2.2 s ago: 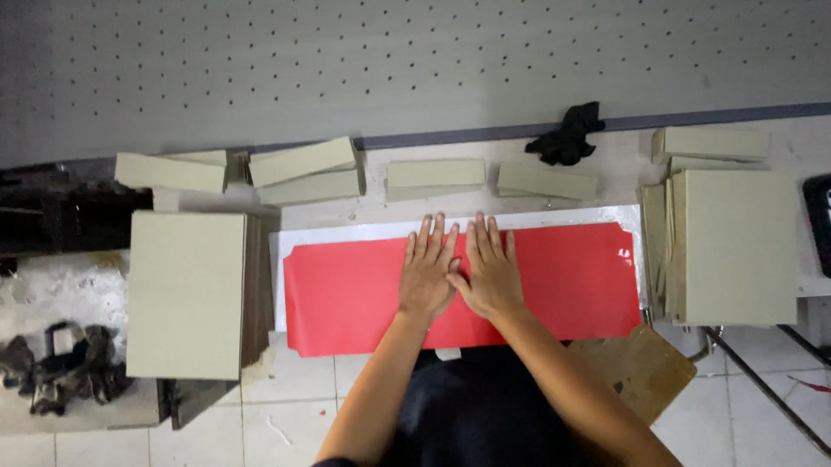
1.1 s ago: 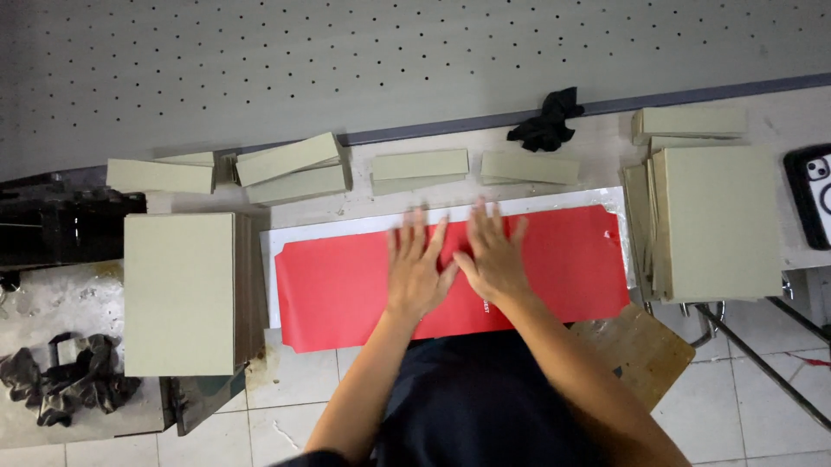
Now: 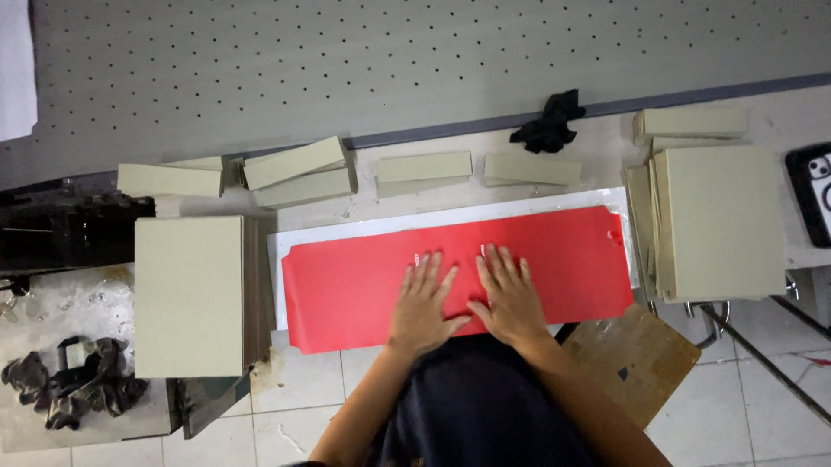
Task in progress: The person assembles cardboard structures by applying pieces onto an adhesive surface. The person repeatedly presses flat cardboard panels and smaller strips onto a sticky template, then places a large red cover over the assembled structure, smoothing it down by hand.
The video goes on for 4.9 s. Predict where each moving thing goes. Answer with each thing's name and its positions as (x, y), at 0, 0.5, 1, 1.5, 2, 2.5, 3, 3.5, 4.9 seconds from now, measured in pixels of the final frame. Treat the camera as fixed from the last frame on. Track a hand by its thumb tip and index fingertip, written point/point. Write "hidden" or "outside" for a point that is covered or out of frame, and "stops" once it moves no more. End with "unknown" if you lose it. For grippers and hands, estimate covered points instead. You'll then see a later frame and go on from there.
red cover sheet with white back: (457, 278) (457, 284) (458, 283) (450, 212) outside stops
large grey cardboard panel: (190, 297) (190, 297) (190, 297) (190, 297) (190, 297) (184, 307) (162, 319) (214, 311) (354, 296)
large grey cardboard panel: (726, 222) (726, 222) (726, 222) (726, 222) (726, 222) (694, 237) (689, 215) (538, 262) (535, 276)
left hand: (470, 324)/(456, 268) (358, 330)/(320, 281) (310, 355)/(320, 327) (264, 246)/(253, 231) (265, 69)/outside (251, 311)/(195, 286) (186, 342)/(182, 301) (265, 333)/(240, 311) (371, 323)/(391, 312)
right hand: (466, 304)/(477, 257) (568, 307)/(582, 256) (608, 314)/(609, 305) (635, 194)/(658, 180) outside (639, 243)/(680, 215) (678, 250)/(696, 203) (543, 302)/(518, 288) (534, 309)/(518, 305)

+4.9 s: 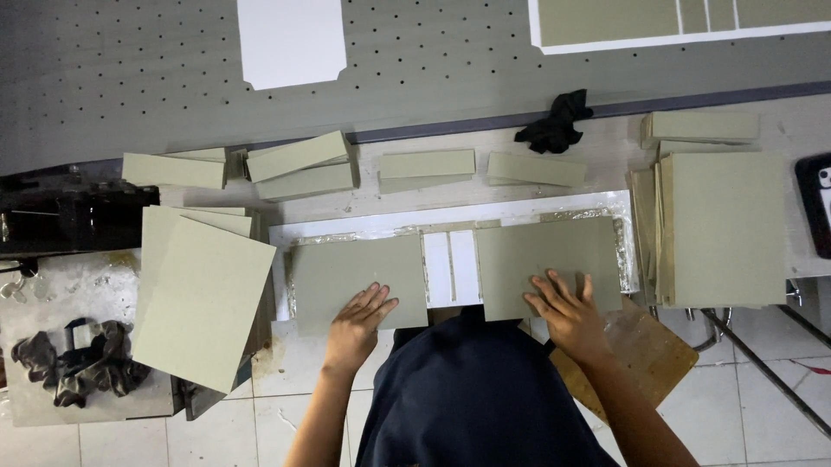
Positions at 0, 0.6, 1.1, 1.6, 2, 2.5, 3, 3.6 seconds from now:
large grey cardboard panel: (360, 283) (356, 273) (359, 258) stops
large grey cardboard panel: (548, 269) (551, 261) (554, 244) stops
narrow grey cardboard strip: (427, 163) (427, 163) (424, 142) (430, 242) (439, 253) (436, 254) (443, 258) (442, 259)
narrow grey cardboard strip: (536, 169) (536, 169) (536, 148) (549, 141) (473, 260) stops
left hand: (376, 311)/(397, 300) (397, 223)/(396, 205) (418, 165)/(429, 152) (424, 252)/(419, 234) (438, 264)/(437, 244) (440, 275)/(440, 254) (445, 307)/(449, 250) (447, 318)/(442, 250)
right hand: (543, 303)/(526, 298) (532, 286)/(514, 254) (546, 167)/(540, 158) (555, 161)/(563, 161) (468, 271)/(471, 258) (466, 269)/(470, 262) (470, 268)/(468, 247) (467, 268)/(465, 239)

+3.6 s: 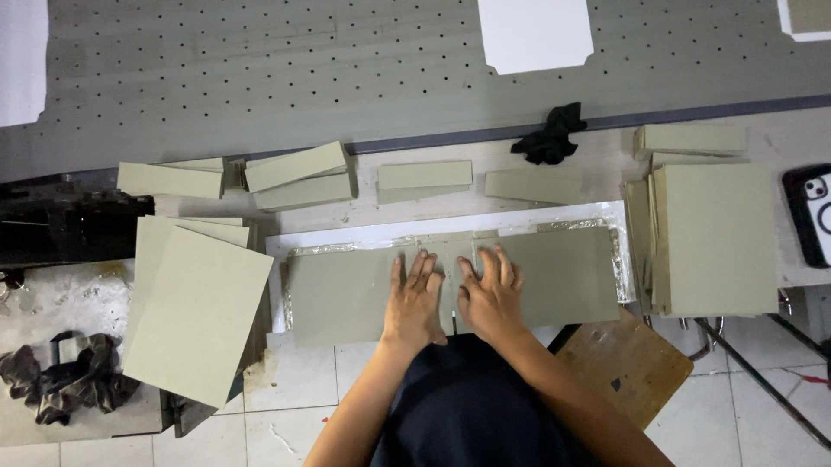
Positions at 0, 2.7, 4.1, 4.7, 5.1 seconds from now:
red cover sheet with white back: (535, 35) (640, 217) (483, 332) (467, 323) (455, 323)
left hand: (444, 344)/(439, 276) (370, 181)/(347, 176) (284, 322)/(301, 297) (292, 327)/(305, 290) (289, 334)/(303, 292)

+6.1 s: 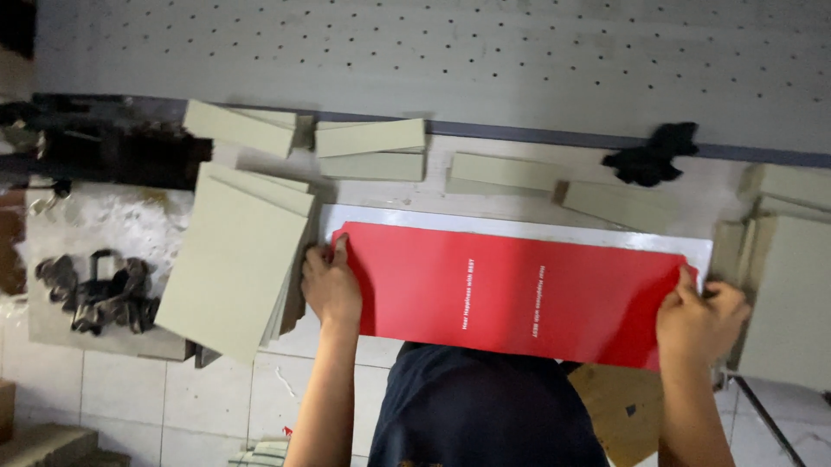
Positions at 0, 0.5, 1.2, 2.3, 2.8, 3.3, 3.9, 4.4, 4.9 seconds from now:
red cover sheet with white back: (506, 296) (514, 289) (522, 287) (507, 288) (507, 293) (512, 296) (508, 303) (505, 304) (536, 278)
left hand: (341, 260)/(341, 237) (485, 263)/(478, 221) (440, 244)/(417, 210) (404, 290)/(384, 254) (441, 281)/(436, 246) (470, 304)/(451, 245) (409, 301)/(377, 251) (374, 333)/(384, 332) (362, 273)/(354, 262)
right hand: (676, 287)/(682, 283) (509, 266)/(525, 227) (632, 273)/(692, 250) (620, 327)/(668, 297) (552, 295)/(581, 258) (532, 287)/(555, 252) (626, 315)/(660, 279) (616, 364)/(618, 353) (691, 299)/(711, 305)

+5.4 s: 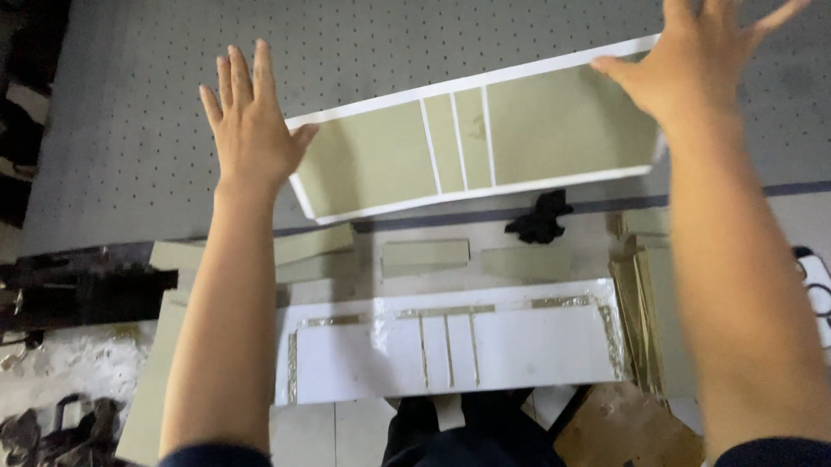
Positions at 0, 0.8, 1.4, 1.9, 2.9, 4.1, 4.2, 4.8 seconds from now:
red cover sheet with white back: (470, 134) (682, 222) stops
large grey cardboard panel: (367, 161) (712, 199) stops
large grey cardboard panel: (571, 125) (590, 161) (590, 161) (590, 161) (590, 161) (590, 161) (590, 161) hidden
narrow grey cardboard strip: (444, 144) (705, 196) stops
narrow grey cardboard strip: (474, 139) (520, 170) (520, 170) (520, 170) (520, 170) (520, 170) (520, 170) hidden
large grey cardboard panel: (156, 383) (183, 414) (363, 392) (361, 383) (361, 375) (364, 365) stops
large grey cardboard panel: (669, 324) (707, 329) (674, 325) (552, 375) (544, 363) (550, 354) stops
narrow grey cardboard strip: (426, 252) (426, 252) (426, 252) (426, 252) (426, 252) (444, 250) (438, 309) (444, 357)
narrow grey cardboard strip: (526, 262) (526, 262) (526, 262) (526, 262) (526, 262) (524, 274) (494, 332) (470, 356)
left hand: (307, 129)/(257, 50) (227, 403)/(206, 374) (385, 434)/(401, 410) (387, 418)/(400, 397) (382, 410)/(402, 388) (420, 281)/(424, 265) (427, 328)/(423, 300) (443, 370)/(436, 346)
right hand: (595, 72)/outside (653, 338)/(681, 302) (666, 369)/(657, 352) (551, 416)/(534, 410) (543, 401)/(523, 395) (538, 288)/(535, 290) (514, 328)/(502, 334) (467, 364)/(470, 357)

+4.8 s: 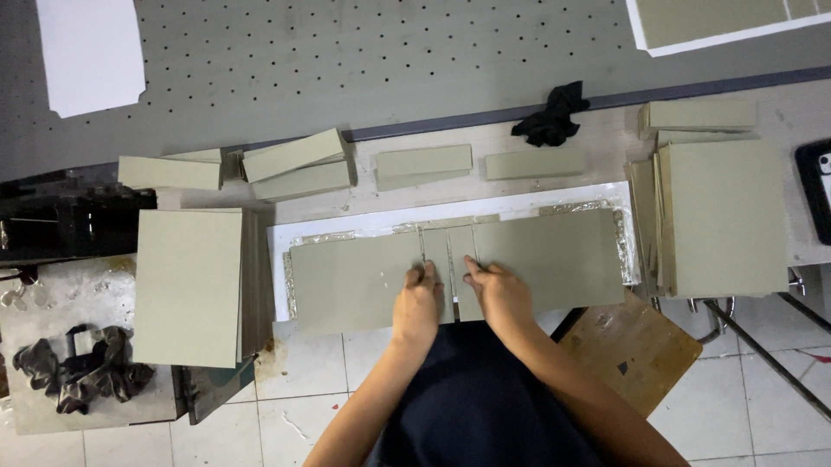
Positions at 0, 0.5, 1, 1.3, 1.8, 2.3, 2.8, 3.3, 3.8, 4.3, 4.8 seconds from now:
left hand: (438, 288)/(431, 265) (446, 334)/(438, 267) (441, 327)/(442, 270) (439, 325)/(441, 269) (443, 286)/(438, 258) (450, 303)/(454, 271) (450, 339)/(455, 263) (451, 332)/(447, 252) (427, 274)/(424, 223) (392, 290)/(399, 268) (388, 281)/(393, 266)
right hand: (463, 281)/(466, 274) (466, 279)/(461, 259) (469, 278)/(465, 256) (467, 278)/(463, 254) (503, 267)/(507, 234) (502, 278)/(507, 252) (504, 278)/(508, 254) (505, 278)/(508, 252) (500, 274)/(504, 248) (506, 271)/(508, 257) (480, 243)/(483, 227)

